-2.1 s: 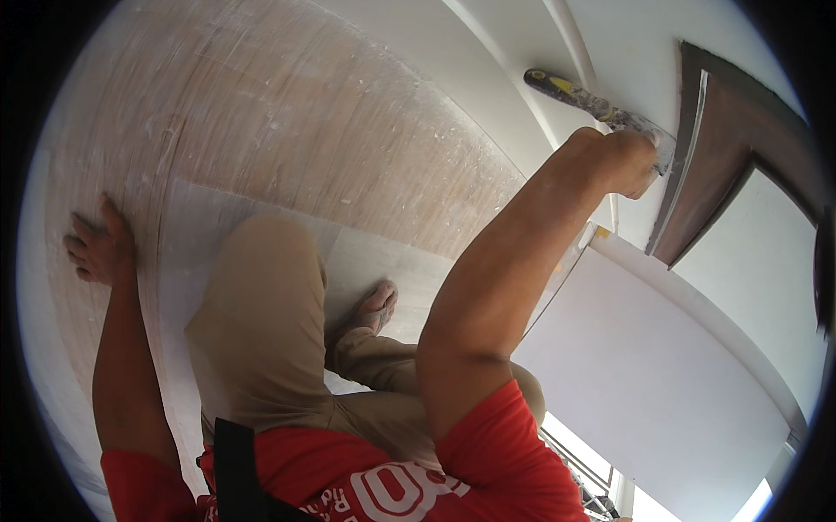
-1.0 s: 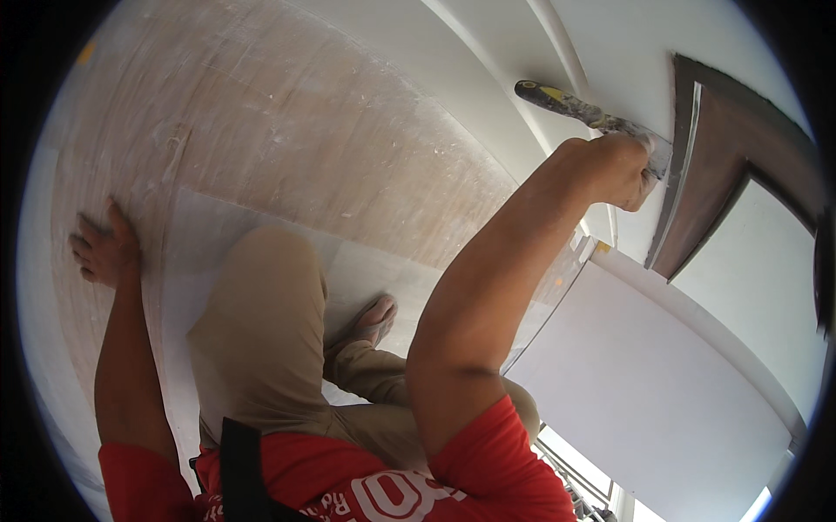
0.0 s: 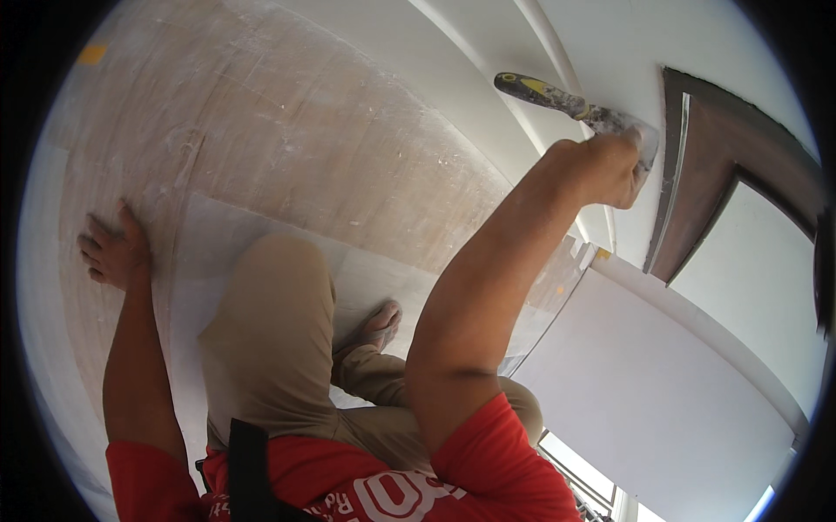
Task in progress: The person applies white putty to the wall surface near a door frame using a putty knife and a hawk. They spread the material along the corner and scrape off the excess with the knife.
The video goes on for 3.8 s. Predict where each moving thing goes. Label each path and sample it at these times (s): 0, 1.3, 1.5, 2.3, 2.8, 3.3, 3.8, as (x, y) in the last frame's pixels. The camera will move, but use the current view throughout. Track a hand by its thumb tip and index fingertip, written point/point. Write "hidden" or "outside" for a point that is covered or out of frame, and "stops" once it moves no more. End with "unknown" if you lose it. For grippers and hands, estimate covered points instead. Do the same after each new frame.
putty knife with black and yellow handle: (579, 110) (577, 81) (574, 71) (483, 152) (579, 132) (633, 143) (617, 124)
right hand: (631, 132)/(627, 136) (631, 110)/(625, 111) (630, 103)/(626, 110) (561, 151)/(553, 130) (632, 128)/(637, 128) (636, 106)/(661, 114) (607, 95)/(668, 104)

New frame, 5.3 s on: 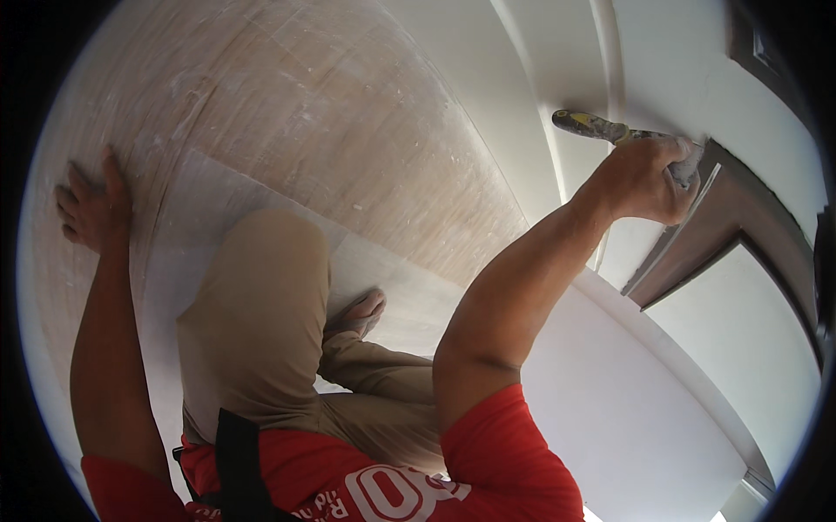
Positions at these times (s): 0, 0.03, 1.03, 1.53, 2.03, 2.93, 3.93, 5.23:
putty knife with black and yellow handle: (624, 134) (623, 136) (619, 139) (621, 140) (620, 141) (621, 135) (621, 151) (613, 152)
right hand: (685, 144)/(670, 146) (683, 146)/(669, 149) (682, 156)/(667, 150) (682, 145)/(662, 143) (682, 149)/(661, 151) (684, 144)/(668, 146) (687, 159)/(666, 158) (674, 159)/(655, 159)

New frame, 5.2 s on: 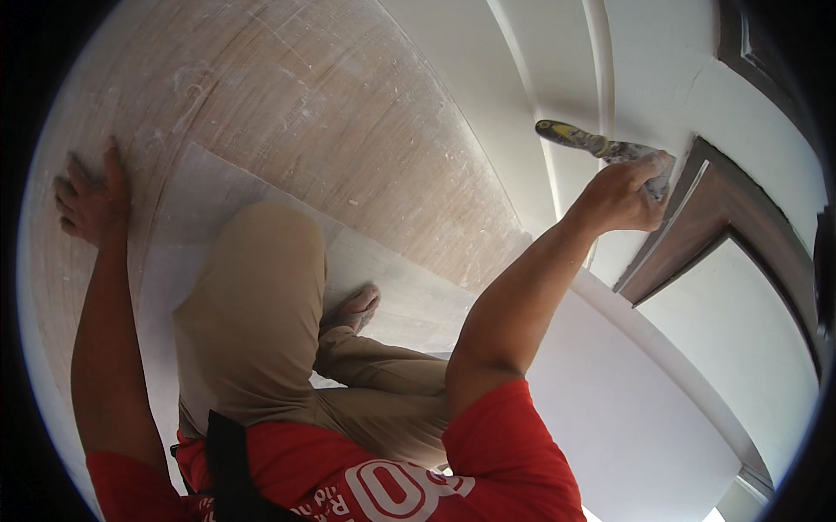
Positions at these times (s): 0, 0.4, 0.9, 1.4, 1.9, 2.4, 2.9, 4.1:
putty knife with black and yellow handle: (606, 149) (609, 163) (613, 150) (607, 162) (607, 177) (609, 178) (603, 189) (609, 183)
right hand: (665, 155)/(647, 155) (661, 173)/(646, 172) (675, 161)/(651, 158) (665, 174)/(651, 172) (661, 189)/(651, 188) (660, 186)/(646, 186) (652, 202)/(637, 198) (659, 191)/(645, 192)

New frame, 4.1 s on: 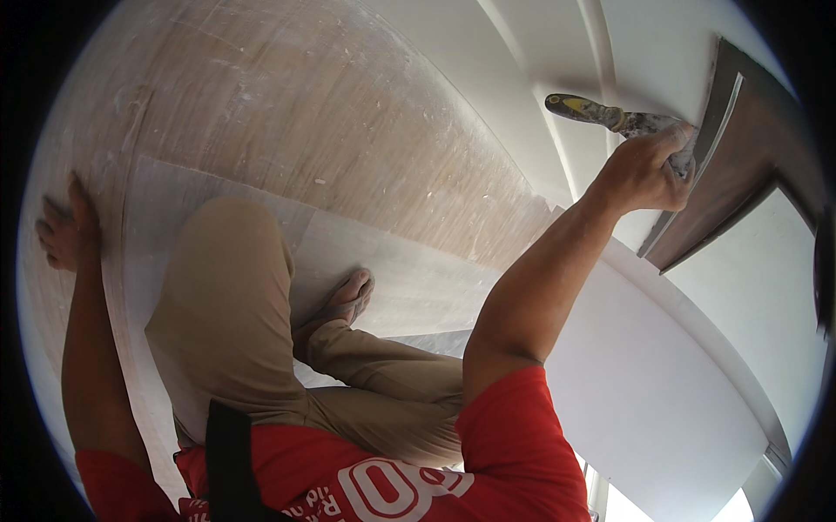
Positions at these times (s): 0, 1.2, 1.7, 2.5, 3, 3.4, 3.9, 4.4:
putty knife with black and yellow handle: (619, 121) (610, 199) (620, 169) (630, 153) (605, 143) (619, 156) (629, 148) (582, 143)
right hand: (684, 126)/(666, 131) (652, 212)/(634, 206) (668, 194)/(666, 191) (680, 175)/(678, 179) (661, 171)/(658, 166) (672, 182)/(667, 181) (675, 173)/(675, 177) (629, 163)/(632, 165)

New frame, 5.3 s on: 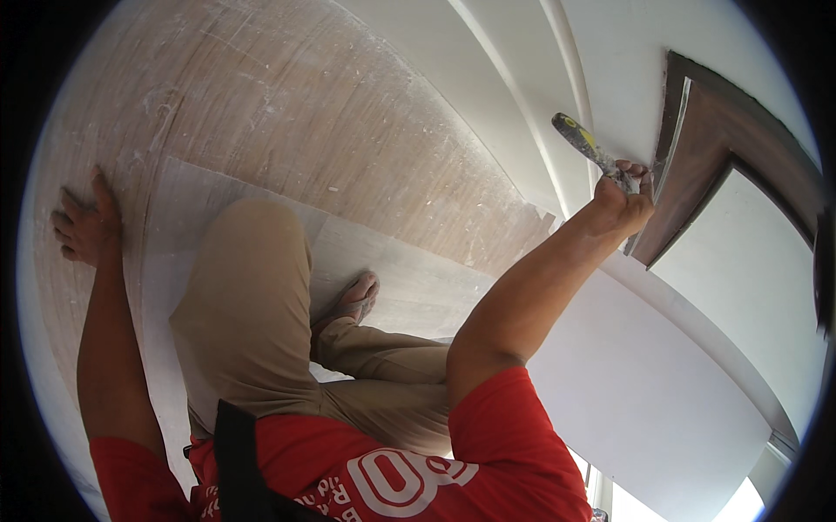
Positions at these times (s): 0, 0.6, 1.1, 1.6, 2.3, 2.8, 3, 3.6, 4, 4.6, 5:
putty knife with black and yellow handle: (601, 158) (608, 146) (607, 140) (588, 151) (595, 162) (594, 159) (597, 153) (594, 159) (598, 151) (574, 161) (589, 152)
right hand: (648, 172)/(646, 173) (647, 166)/(647, 165) (643, 165)/(645, 162) (629, 166)/(631, 173) (641, 166)/(643, 183) (639, 167)/(643, 186) (646, 167)/(653, 185) (641, 169)/(642, 182) (642, 169)/(644, 171) (621, 181)/(616, 180) (624, 171)/(620, 186)

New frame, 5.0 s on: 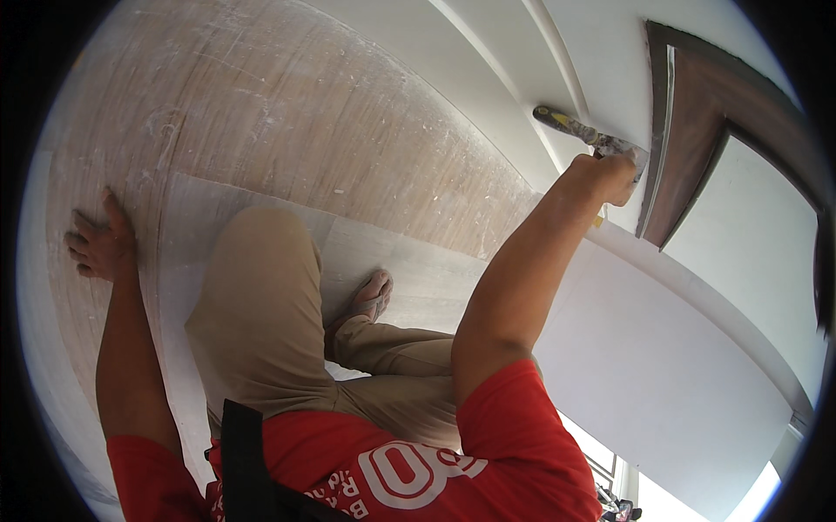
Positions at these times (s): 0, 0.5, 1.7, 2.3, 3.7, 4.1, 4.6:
putty knife with black and yellow handle: (592, 137) (596, 153) (595, 140) (595, 138) (599, 199) (608, 196) (603, 178)
right hand: (628, 153)/(625, 169) (628, 170)/(627, 177) (635, 158)/(633, 160) (632, 158)/(627, 165) (603, 216)/(611, 216) (614, 211)/(623, 212) (632, 193)/(632, 198)

